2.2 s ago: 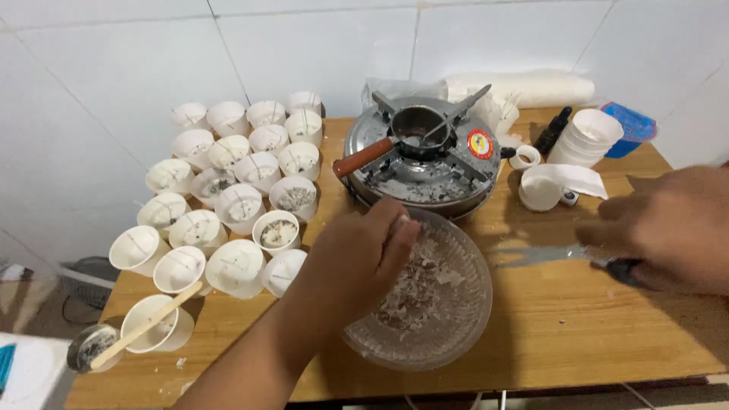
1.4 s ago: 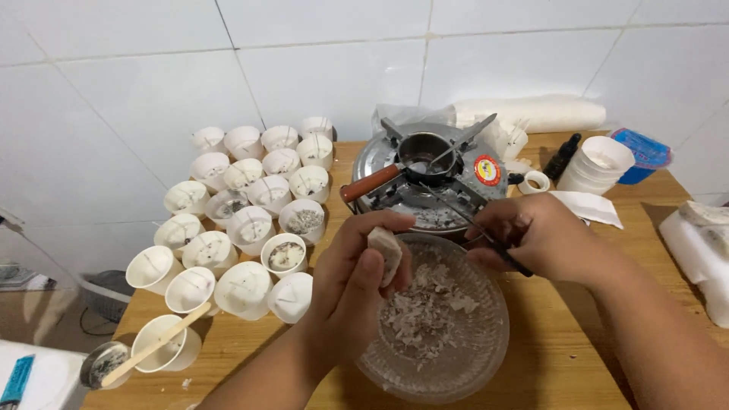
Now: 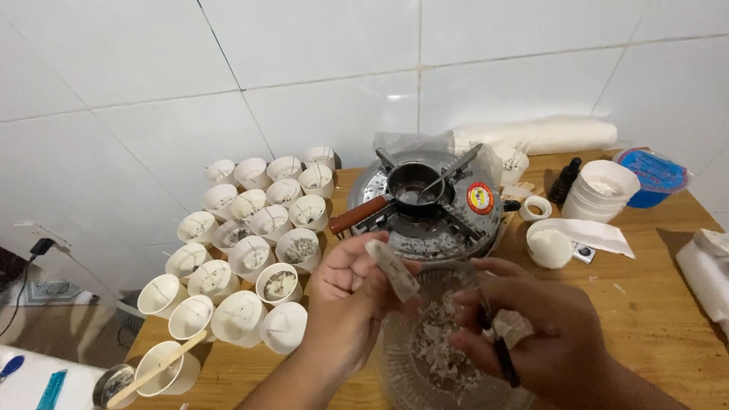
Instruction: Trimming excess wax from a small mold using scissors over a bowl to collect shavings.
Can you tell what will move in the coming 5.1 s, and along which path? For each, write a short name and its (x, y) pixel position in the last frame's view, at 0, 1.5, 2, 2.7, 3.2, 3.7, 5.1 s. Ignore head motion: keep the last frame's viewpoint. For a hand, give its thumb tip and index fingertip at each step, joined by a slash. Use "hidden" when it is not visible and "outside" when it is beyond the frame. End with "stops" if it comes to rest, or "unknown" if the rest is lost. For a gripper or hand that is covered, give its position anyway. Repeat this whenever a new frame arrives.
black-handled scissors: (486, 313) (461, 292) (460, 292) (463, 297) stops
small white wax piece: (393, 270) (414, 274) (427, 280) stops
left hand: (384, 267)/(388, 241) (405, 282)/(405, 243) (417, 287)/(418, 251) (420, 289)/(423, 254) stops
right hand: (454, 339)/(460, 302) (449, 313)/(457, 288) (451, 308)/(466, 307) (454, 305)/(482, 315) (455, 306)/(474, 316) (455, 313)/(457, 297) (458, 312)/(475, 315)

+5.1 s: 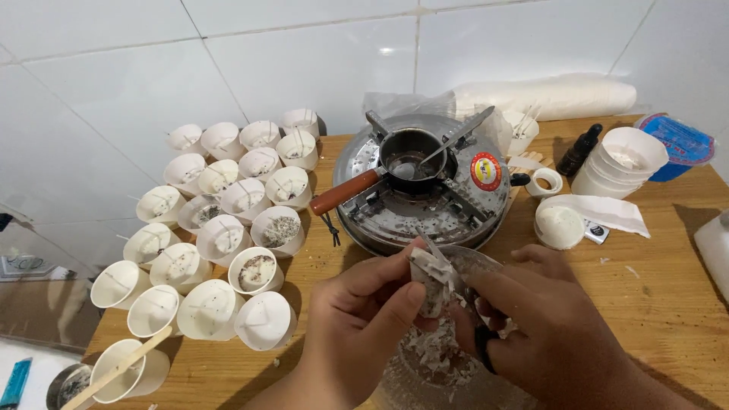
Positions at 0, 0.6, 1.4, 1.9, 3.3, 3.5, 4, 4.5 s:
left hand: (418, 291)/(421, 248) (414, 288)/(419, 249) (416, 288)/(421, 248) (409, 288)/(419, 255) (422, 297)/(436, 263) (421, 295)/(436, 273) (413, 289)/(430, 262) (409, 286)/(425, 260)
right hand: (461, 311)/(482, 316) (458, 312)/(484, 318) (450, 315)/(479, 319) (460, 305)/(472, 310) (451, 315)/(449, 285) (451, 323)/(464, 313) (449, 313)/(473, 318) (454, 308)/(472, 314)

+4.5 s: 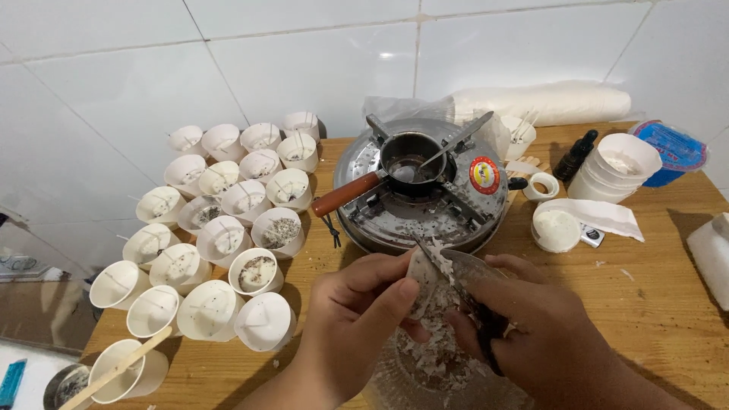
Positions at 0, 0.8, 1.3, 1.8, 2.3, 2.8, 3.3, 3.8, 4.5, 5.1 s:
black-handled scissors: (467, 300) (472, 312) (471, 313) (473, 308) (468, 303) (470, 308) (474, 302) (521, 296) (500, 321) (517, 326)
left hand: (410, 286)/(426, 261) (416, 287)/(425, 253) (415, 288)/(424, 255) (414, 285)/(431, 258) (412, 282)/(426, 256) (415, 285)/(429, 259) (407, 283)/(420, 257) (428, 356)/(464, 309) (446, 394)/(481, 317) (441, 385)/(469, 308)
right hand: (454, 308)/(472, 315) (449, 319)/(454, 299) (450, 318)/(481, 325) (455, 318)/(467, 314) (458, 306)/(467, 307) (457, 312)/(465, 310) (455, 311)/(455, 288) (511, 308)/(520, 267) (514, 367)/(523, 315) (528, 372)/(544, 324)

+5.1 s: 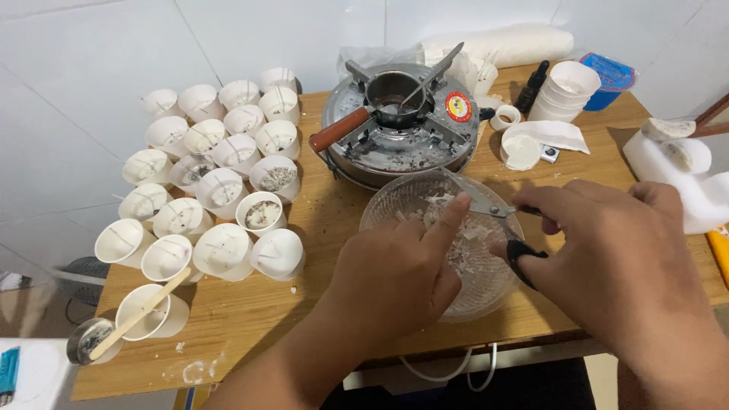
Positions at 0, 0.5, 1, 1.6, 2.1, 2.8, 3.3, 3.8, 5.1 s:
black-handled scissors: (499, 213) (545, 202) (487, 222) (515, 224) (577, 215) (479, 222) (529, 198) (506, 207) (522, 208)
left hand: (444, 264)/(463, 197) (430, 250)/(437, 192) (444, 266)/(476, 206) (439, 262)/(469, 194) (414, 240)/(450, 186) (380, 228)/(454, 159) (387, 230)/(460, 164) (384, 232)/(459, 168) (377, 237)/(455, 175)
right hand: (510, 247)/(520, 206) (534, 242)/(558, 195) (492, 261)/(495, 197) (517, 272)/(530, 207) (545, 270)/(571, 215) (490, 240)/(489, 243) (511, 215)/(522, 208) (499, 223)/(504, 228) (502, 218)/(516, 203)

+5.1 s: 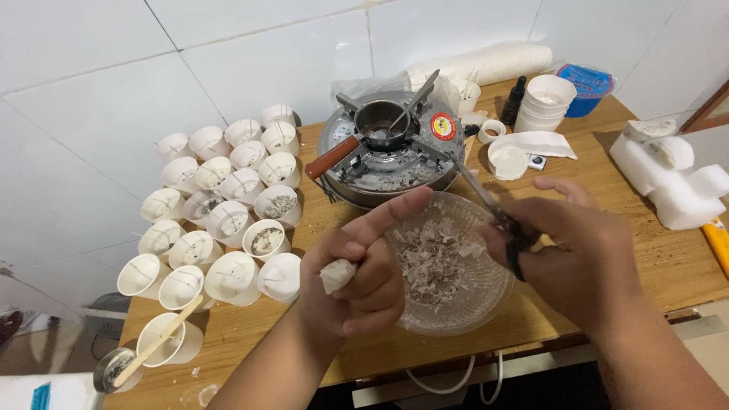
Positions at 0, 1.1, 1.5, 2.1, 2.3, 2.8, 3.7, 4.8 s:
black-handled scissors: (501, 219) (486, 230) (505, 231) (509, 236) (497, 261) (521, 243) (498, 230) (496, 248)
small white wax piece: (337, 274) hidden hidden (365, 259) (386, 273) (426, 290) hidden hidden
left hand: (361, 256)/(431, 194) (422, 282)/(458, 217) (419, 273)/(442, 207) (378, 234)/(419, 189) (385, 241)/(418, 183) (407, 262)/(443, 209) (406, 238)/(411, 190) (424, 258)/(448, 213)
right hand: (484, 230)/(495, 215) (532, 244)/(505, 214) (562, 234)/(530, 210) (492, 266)/(489, 225) (476, 288)/(484, 279) (496, 268)/(504, 272) (487, 266)/(502, 236) (492, 277)/(512, 263)

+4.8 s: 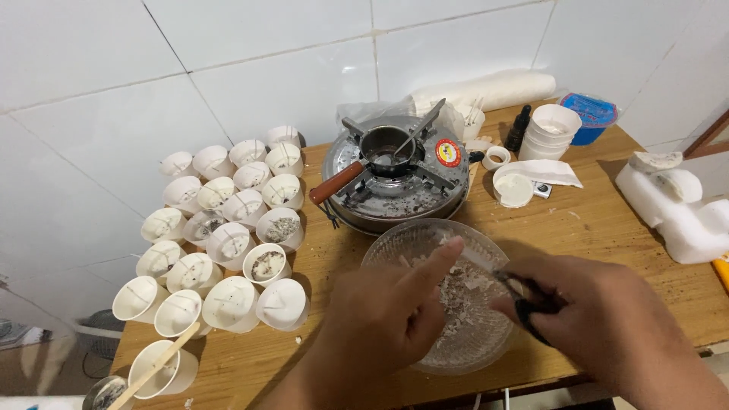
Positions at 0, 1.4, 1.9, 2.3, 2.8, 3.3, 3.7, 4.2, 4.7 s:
black-handled scissors: (501, 276) (512, 279) (511, 274) (535, 256) (463, 203) (476, 210) (475, 228) (456, 233) (462, 224)
small white wax piece: hidden hidden hidden (413, 264) (359, 231) (400, 209) (390, 220) (389, 214) (394, 205)
left hand: (428, 287)/(454, 244) (431, 292)/(456, 240) (426, 287)/(451, 235) (390, 244)/(407, 211) (327, 209)/(368, 216) (383, 191)/(410, 201) (361, 197)/(408, 199) (374, 203)/(384, 190) (393, 212)/(385, 188)
right hand: (497, 306)/(517, 292) (515, 308)/(536, 297) (509, 308)/(508, 267) (514, 294)/(519, 273) (460, 252)/(447, 226) (458, 253)/(456, 219) (451, 260)/(455, 227) (437, 267)/(439, 234) (448, 252)/(452, 221)

